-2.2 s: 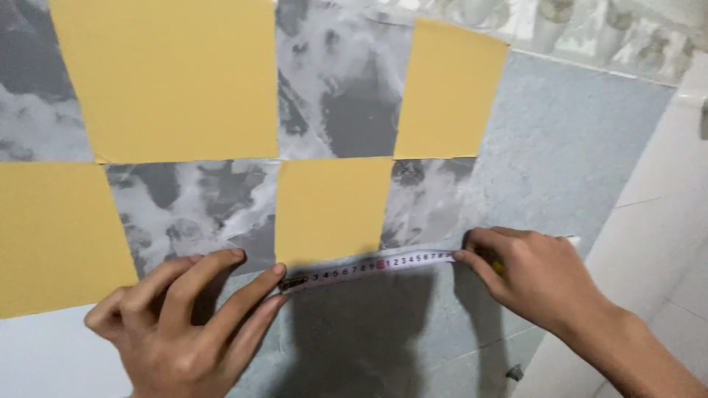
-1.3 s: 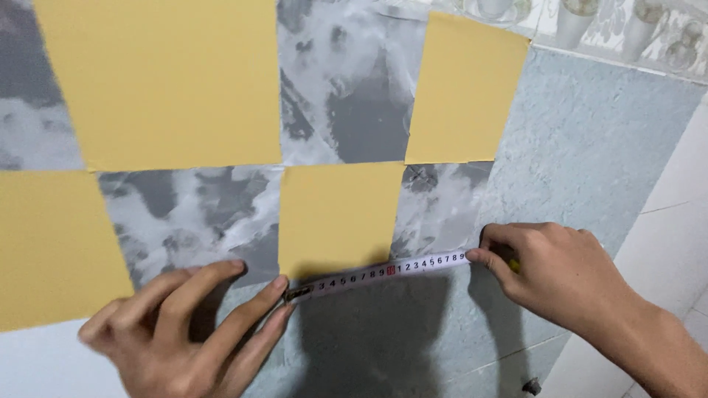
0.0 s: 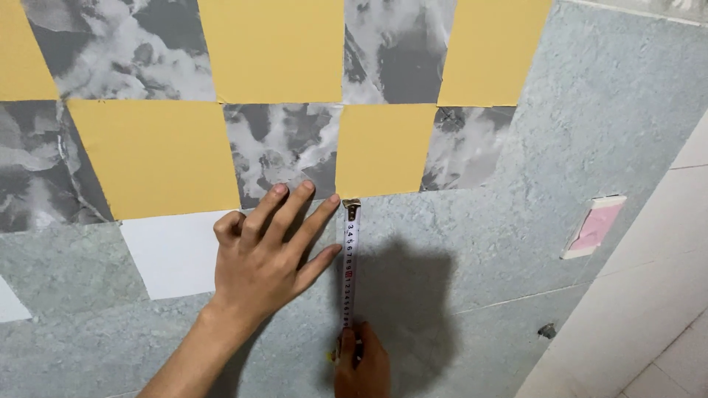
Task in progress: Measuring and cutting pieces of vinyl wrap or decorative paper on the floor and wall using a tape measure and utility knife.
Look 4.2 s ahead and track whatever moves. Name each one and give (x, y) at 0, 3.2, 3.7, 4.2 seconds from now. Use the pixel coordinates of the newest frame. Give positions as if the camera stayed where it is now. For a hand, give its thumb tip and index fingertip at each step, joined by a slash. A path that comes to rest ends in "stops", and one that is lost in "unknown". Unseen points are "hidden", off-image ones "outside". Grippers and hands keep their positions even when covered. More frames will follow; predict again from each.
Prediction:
yellow tape measure: (348, 349) outside outside outside
right hand: (348, 335)/(345, 326) outside outside outside

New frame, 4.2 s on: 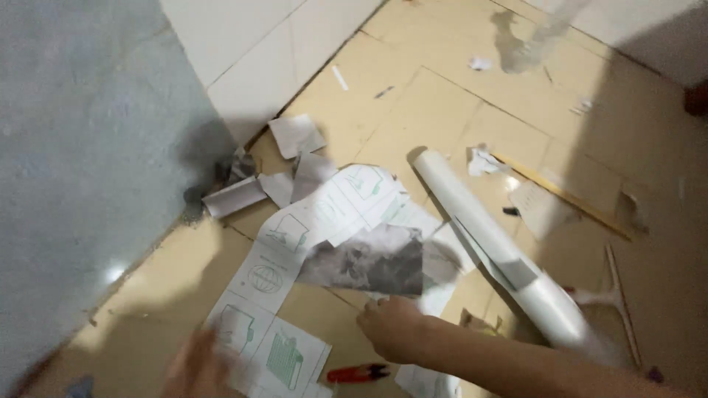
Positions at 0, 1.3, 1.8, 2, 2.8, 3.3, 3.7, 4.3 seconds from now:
white vinyl sheet with green-printed backing: (271, 271) (230, 382) (210, 359) (211, 360) (170, 277) (197, 298) (198, 286) (177, 341)
left hand: (242, 318)/(229, 284) outside (129, 365)/(70, 389) (58, 313)/(157, 294) (109, 351)/(148, 313) (156, 388)/(167, 321) (141, 378)/(133, 323) outside/(141, 364)
right hand: (383, 338)/(380, 325) (426, 314)/(423, 318) outside/(256, 378) outside/(258, 391) (370, 364)/(366, 360) (229, 315)/(245, 295) (348, 217)/(326, 219) (250, 342)/(198, 289)

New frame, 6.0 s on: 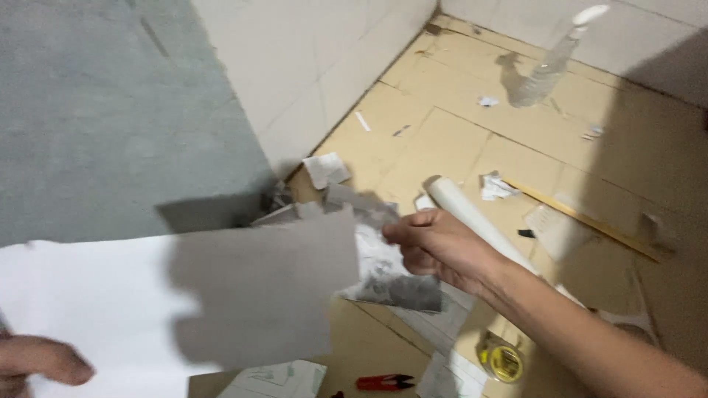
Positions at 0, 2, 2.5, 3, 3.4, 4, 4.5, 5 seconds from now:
white vinyl sheet with green-printed backing: (166, 304) (257, 348) (253, 337) (178, 303) (163, 302) (172, 325) (238, 282) (164, 329)
right hand: (389, 233)/(392, 246) (398, 339)/(391, 338) (414, 340)/(400, 330) (448, 314)/(455, 311) (365, 363)/(349, 347) outside (375, 109)/(286, 131) (355, 180)/(351, 172)

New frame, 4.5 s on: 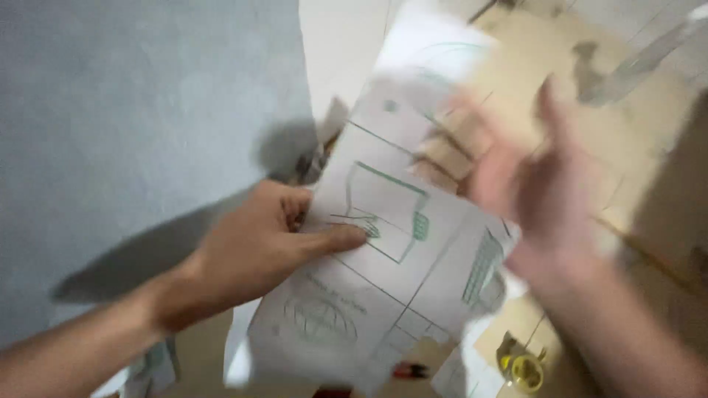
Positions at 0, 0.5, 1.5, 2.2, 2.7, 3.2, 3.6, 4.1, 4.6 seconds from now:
yellow tape measure: (521, 368) (521, 368) (521, 368) (521, 368) (577, 343) (577, 355) (466, 371) (484, 374) outside
white vinyl sheet with green-printed backing: (371, 238) (337, 274) (349, 225) (394, 226) (414, 235) (436, 245) stops
left hand: (356, 247)/(360, 241) (324, 273)/(312, 258) (340, 142)/(344, 137) (363, 342)/(382, 322) unknown
right hand: (557, 82)/(438, 88) (500, 156)/(494, 146) outside outside/(546, 339) (563, 367)/(569, 335) (558, 364)/(544, 352) outside/(463, 368) (467, 391)/(471, 376) outside

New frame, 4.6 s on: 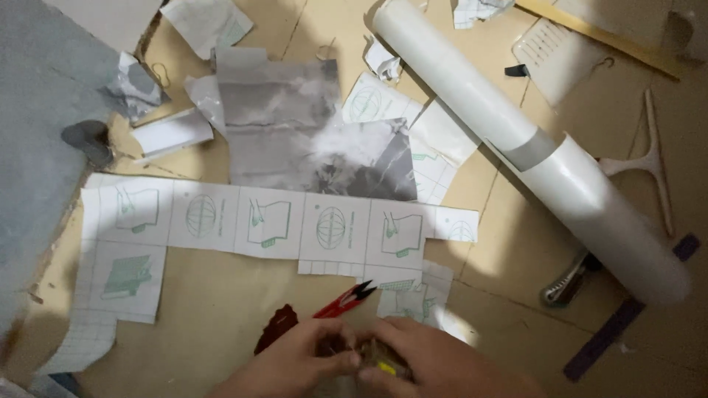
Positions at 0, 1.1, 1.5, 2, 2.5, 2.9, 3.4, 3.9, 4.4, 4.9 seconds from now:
yellow tape measure: (382, 362) (487, 220) (486, 219) (485, 218) (488, 219) (478, 217) (479, 218) (476, 217) (479, 241) (552, 327)
left hand: (354, 359)/(355, 360) (325, 246)/(338, 210) (323, 247)/(357, 214) (321, 244)/(360, 211) (325, 252)/(338, 203) (320, 247)/(347, 205) (318, 246)/(352, 210) (318, 247)/(351, 211) (322, 247)/(348, 201) (319, 251)/(324, 195)
right hand: (372, 379)/(368, 351) (475, 221)/(487, 233) (478, 218)/(487, 231) (477, 220)/(484, 226) (480, 222)/(490, 228) (468, 219)/(481, 225) (468, 218)/(479, 222) (469, 218)/(478, 222) (466, 240)/(486, 236) (523, 305)/(570, 275)

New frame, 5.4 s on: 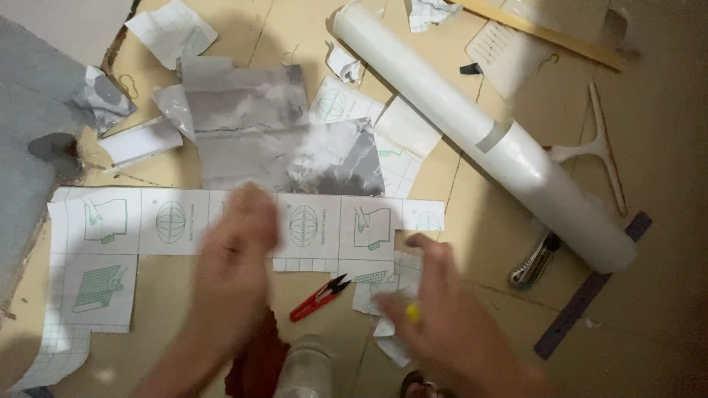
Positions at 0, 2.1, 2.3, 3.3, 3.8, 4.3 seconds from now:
yellow tape measure: (412, 314) (468, 287) stops
white vinyl sheet with green-printed backing: (199, 224) (254, 258) (340, 308) (356, 334) stops
red thread snips: (320, 298) (420, 379) (442, 365) (421, 339) (415, 335) (417, 333)
left hand: (264, 205)/(292, 224) (378, 251)/(371, 239) (369, 270)/(368, 279) (362, 342)/(373, 329) (363, 338)/(368, 340) (370, 344)/(375, 345)
right hand: (389, 290)/(412, 245) (436, 386)/(406, 373) (448, 379)/(432, 350) (437, 352)/(402, 334) (429, 345)/(394, 335) (432, 347)/(395, 332)

